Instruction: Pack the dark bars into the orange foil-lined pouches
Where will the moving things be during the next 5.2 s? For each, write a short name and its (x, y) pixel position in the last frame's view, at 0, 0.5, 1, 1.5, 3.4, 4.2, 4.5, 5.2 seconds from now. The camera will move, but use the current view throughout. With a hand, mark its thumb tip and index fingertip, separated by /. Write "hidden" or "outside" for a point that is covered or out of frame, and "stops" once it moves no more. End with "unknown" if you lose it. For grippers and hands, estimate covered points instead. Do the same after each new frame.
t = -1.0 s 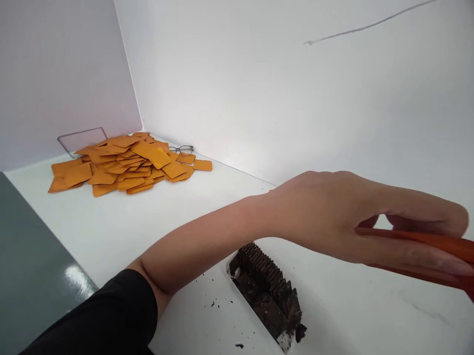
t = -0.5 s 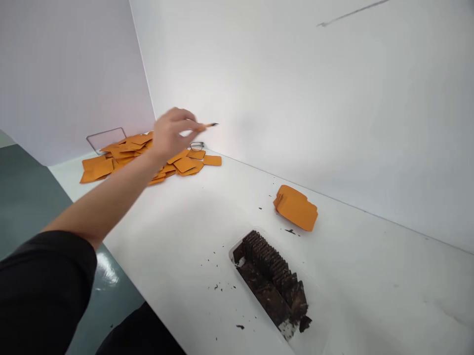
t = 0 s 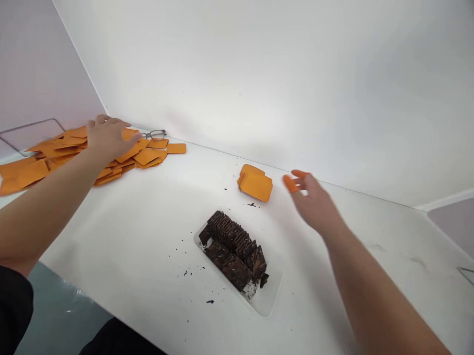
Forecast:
small stack of orange pouches: (256, 183) (256, 178) (259, 173) (263, 173) hidden hidden hidden (258, 159)
orange foil-lined pouch: hidden hidden hidden hidden (462, 165) (381, 177) (375, 183) (346, 202)
right hand: (288, 175)/(290, 173) (260, 182)/(263, 179) (261, 174)/(262, 172) (255, 181)/(260, 168) (433, 193)/(444, 194) unknown

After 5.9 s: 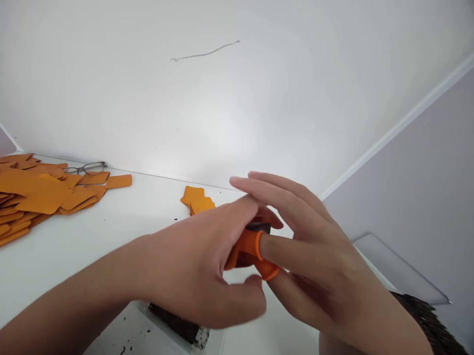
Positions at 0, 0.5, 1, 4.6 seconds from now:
orange foil-lined pouch: (244, 247) (243, 229) (235, 222) (246, 244)
left hand: (249, 284)/(259, 253) (248, 250)/(277, 220) (237, 262)/(286, 194) (246, 292)/(317, 193)
right hand: (268, 241)/(253, 259) (285, 233)/(281, 264) (268, 226)/(254, 234) unknown

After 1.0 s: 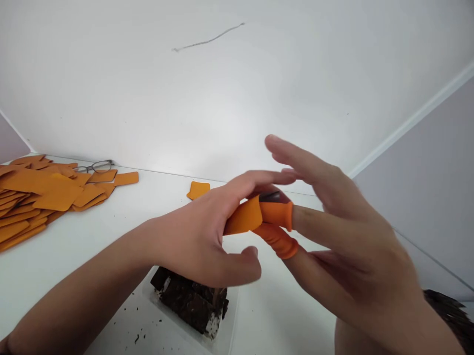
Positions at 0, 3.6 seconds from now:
orange foil-lined pouch: (244, 215) (258, 237)
left hand: (247, 256)/(300, 184) (259, 287)/(339, 180)

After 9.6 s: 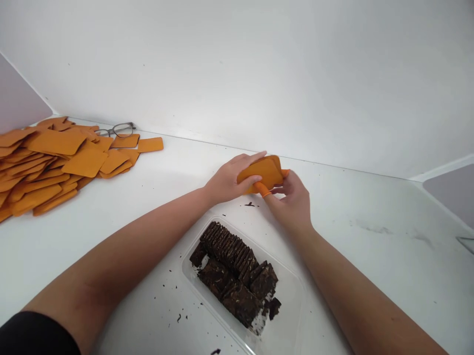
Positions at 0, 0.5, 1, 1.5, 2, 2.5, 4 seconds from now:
small stack of orange pouches: (261, 174) (259, 179) (271, 178) (256, 176) (256, 186) (259, 186) hidden
orange foil-lined pouch: hidden hidden hidden hidden (265, 180) (290, 166) hidden
left hand: (261, 178)/(265, 153) (258, 188)/(267, 158) (261, 185)/(282, 163) (255, 181)/(255, 167) (245, 171)/(246, 162) (253, 162)/(257, 146) unknown
right hand: (256, 183)/(268, 178) (248, 189)/(255, 183) (260, 182)/(265, 178) (256, 183)/(268, 168) (276, 174)/(281, 169) (307, 164)/(312, 156) unknown

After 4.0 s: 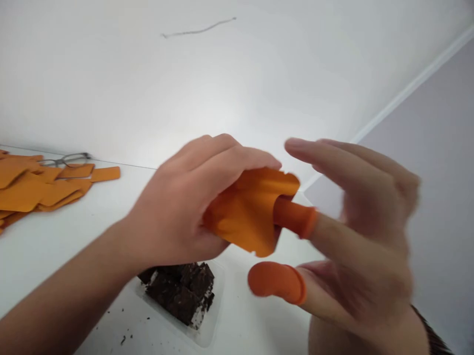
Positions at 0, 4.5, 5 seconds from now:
orange foil-lined pouch: (250, 210) (220, 193) (64, 148)
left hand: (244, 210)/(290, 183) (219, 163)/(209, 188) (71, 143)/(73, 146)

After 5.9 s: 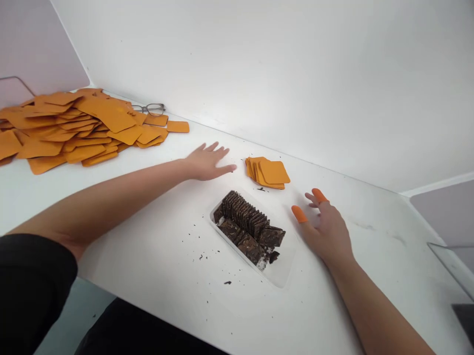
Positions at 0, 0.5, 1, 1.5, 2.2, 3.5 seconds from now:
small stack of orange pouches: (267, 173) (264, 167) (271, 172) (267, 160) (265, 168) (271, 194)
orange foil-lined pouch: hidden hidden hidden hidden (282, 166) (265, 179)
left hand: (236, 167)/(228, 150) (261, 177)/(255, 148) (264, 179)/(276, 164) (267, 164)/(262, 151) (262, 165)/(264, 151) (265, 171)/(276, 162)
right hand: (292, 205)/(308, 192) (264, 170)/(269, 170) (259, 179)/(273, 161) (281, 167)/(277, 165) (288, 167)/(288, 168) (277, 172)/(278, 179)

